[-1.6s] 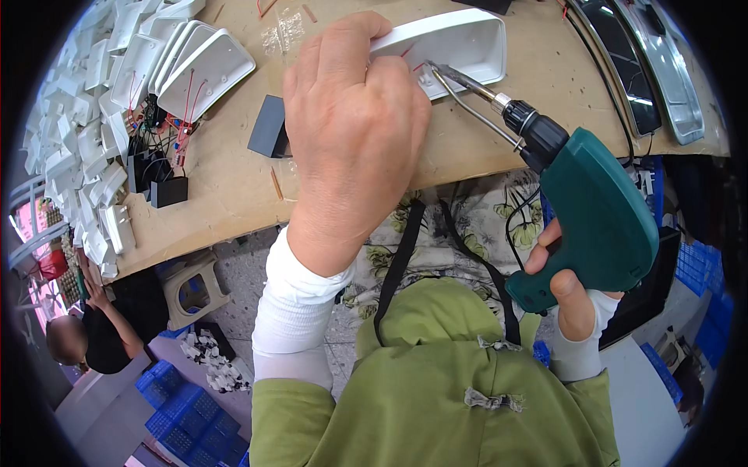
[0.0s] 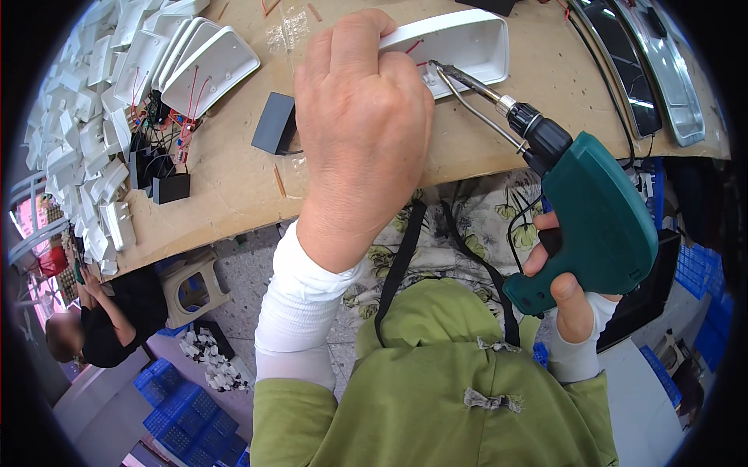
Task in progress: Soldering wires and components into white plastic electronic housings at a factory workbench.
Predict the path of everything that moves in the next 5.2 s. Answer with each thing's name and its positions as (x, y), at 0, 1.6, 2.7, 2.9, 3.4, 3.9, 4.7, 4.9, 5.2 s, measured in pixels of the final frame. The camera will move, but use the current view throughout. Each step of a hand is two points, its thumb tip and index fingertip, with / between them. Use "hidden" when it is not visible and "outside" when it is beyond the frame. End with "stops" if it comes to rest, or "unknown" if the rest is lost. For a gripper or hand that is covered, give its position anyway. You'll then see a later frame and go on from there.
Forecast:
green soldering gun: hidden (581, 201) (586, 205) (585, 205) (583, 203) (581, 200) (601, 213) stops

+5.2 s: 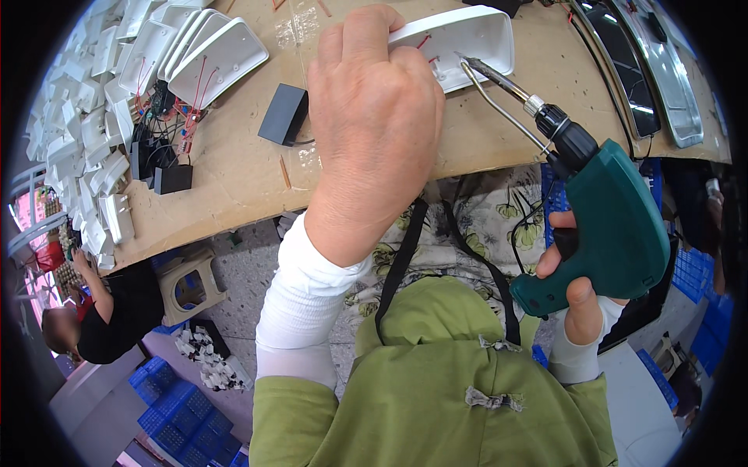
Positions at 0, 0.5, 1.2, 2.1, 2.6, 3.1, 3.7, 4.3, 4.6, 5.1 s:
green soldering gun: (604, 208) (640, 237) (645, 217) (656, 130) (669, 139) (697, 194) (699, 227) (694, 223) (695, 224) (690, 215)
white plastic housing: (452, 48) (458, 55) (229, 79) (222, 71) stops
black battery with wired circuit board: (283, 114) (265, 123) (158, 184) (179, 171) stops
white plastic housing: hidden hidden outside outside outside (442, 52) (465, 36) (459, 48) stops
black battery with wired circuit board: hidden outside outside outside outside outside outside outside outside (346, 46)
left hand: (423, 102)/(409, 49) (435, 113)/(423, 34) (230, 112)/(202, 66) outside outside (410, 33)/(427, 2) (413, 43)/outside outside outside (330, 50)/(330, 24)
right hand: (585, 282)/(587, 198) (610, 316)/(604, 226) (621, 285)/(620, 205) (651, 184)/(625, 129) (663, 193)/(636, 134) (689, 255)/(658, 178) (678, 293)/(665, 208) (668, 290)/(668, 205) (676, 289)/(667, 207) (663, 288)/(660, 203)

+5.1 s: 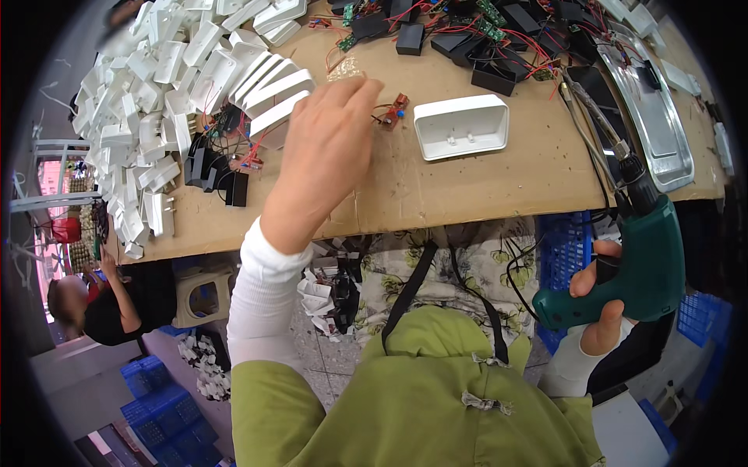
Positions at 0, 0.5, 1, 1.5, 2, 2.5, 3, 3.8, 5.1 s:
green soldering gun: (646, 245) (644, 247) (636, 242) (639, 246) (635, 237) (611, 216) (547, 170) (648, 245) (590, 260)
black battery with wired circuit board: (381, 116) (369, 124) (316, 172) (256, 183) (327, 215) (334, 210) (327, 201) stops
left hand: (369, 120)/(371, 99) (342, 120)/(355, 115) (252, 168)/(258, 143) (232, 155)/(238, 133) (436, 185)/(438, 177) (443, 195)/(446, 188) (437, 236)/(439, 226) (438, 178)/(440, 168) (429, 153)/(432, 145)
right hand: (618, 307)/(621, 239) (616, 312)/(610, 237) (611, 310)/(606, 231) (611, 315)/(618, 233) (612, 301)/(604, 229) (556, 276)/(576, 213) (484, 244)/(502, 173) (575, 286)/(603, 229) (545, 306)/(558, 259)

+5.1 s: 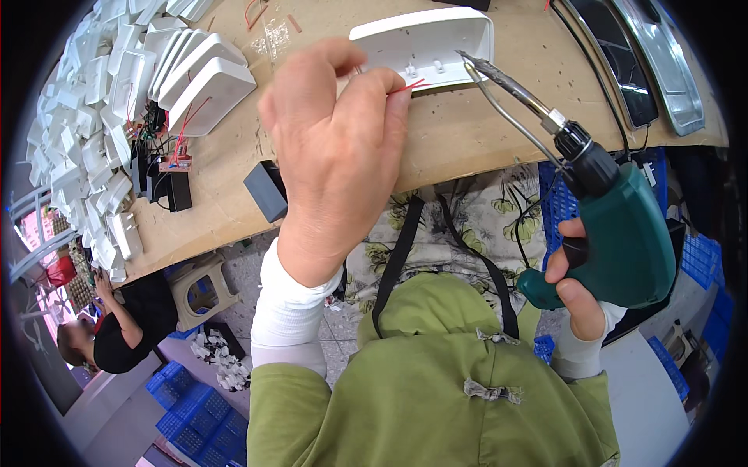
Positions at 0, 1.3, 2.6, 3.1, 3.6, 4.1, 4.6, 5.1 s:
green soldering gun: (617, 222) (589, 207) (580, 196) stops
left hand: (389, 93)/(390, 81) (393, 72)/(386, 63) (390, 71)/(384, 62) (385, 71)/(380, 61) (388, 72)/(383, 63) (382, 73)/(377, 65) (379, 70)/(376, 65) (387, 72)/(379, 67)
right hand: (566, 282)/(576, 217) (540, 266)/(560, 200) (535, 264)/(550, 196) (532, 263)/(552, 193) (533, 264)/(552, 202) (531, 266)/(550, 218) (529, 269)/(554, 210) (528, 267)/(548, 208)

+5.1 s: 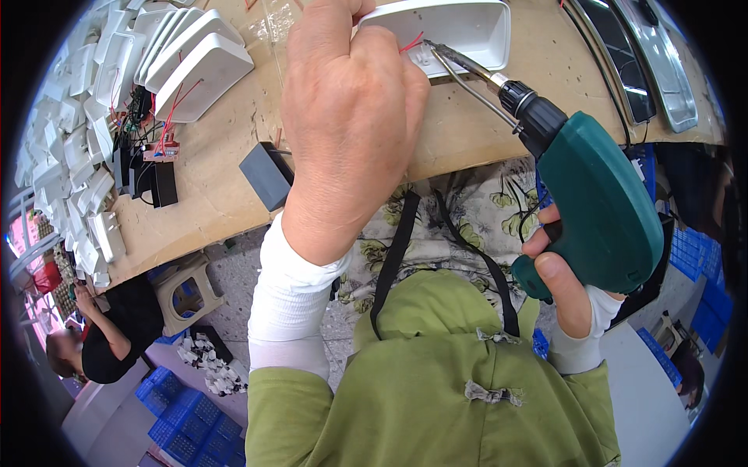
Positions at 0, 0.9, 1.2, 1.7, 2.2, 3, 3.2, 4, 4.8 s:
green soldering gun: (589, 187) (594, 190) (596, 189) (609, 196) (617, 202) (617, 206) (617, 206) (615, 206) (610, 198)
black battery with wired circuit board: (267, 176) (253, 187) (269, 174) (261, 181) (263, 182) (259, 178) (257, 177) (265, 179) (273, 173)
left hand: (403, 53)/(396, 47) (427, 48)/(409, 46) (405, 46)/(397, 41) (423, 35)/(413, 32) (428, 38)/(417, 32) (402, 66)/(407, 45) (401, 81)/(415, 56) (407, 60)/(406, 51) (409, 37)/(401, 34)
right hand: (542, 259)/(560, 200) (545, 261)/(564, 200) (547, 260)/(565, 196) (562, 266)/(583, 196) (567, 269)/(588, 197) (573, 268)/(592, 200) (573, 269)/(595, 198) (571, 268)/(590, 200) (565, 264)/(582, 195)

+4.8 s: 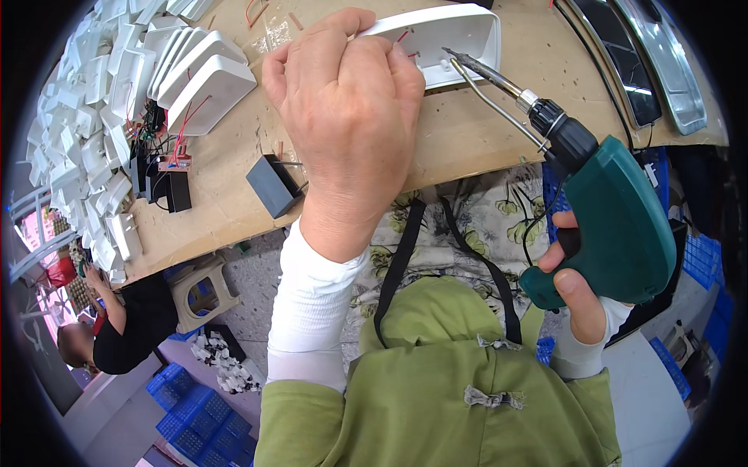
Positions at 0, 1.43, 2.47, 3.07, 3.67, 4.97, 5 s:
green soldering gun: (608, 207) (599, 187) (587, 181) (587, 182) (589, 185) (591, 193) (591, 193)
left hand: (398, 52)/(389, 50) (404, 54)/(393, 52) (405, 50)/(395, 48) (405, 48)/(397, 49) (420, 36)/(408, 38) (421, 32)/(415, 30) (421, 34)/(415, 30)
right hand: (558, 275)/(579, 204) (548, 259)/(565, 189) (538, 253)/(558, 186) (539, 254)/(556, 190) (539, 256)/(560, 187) stops

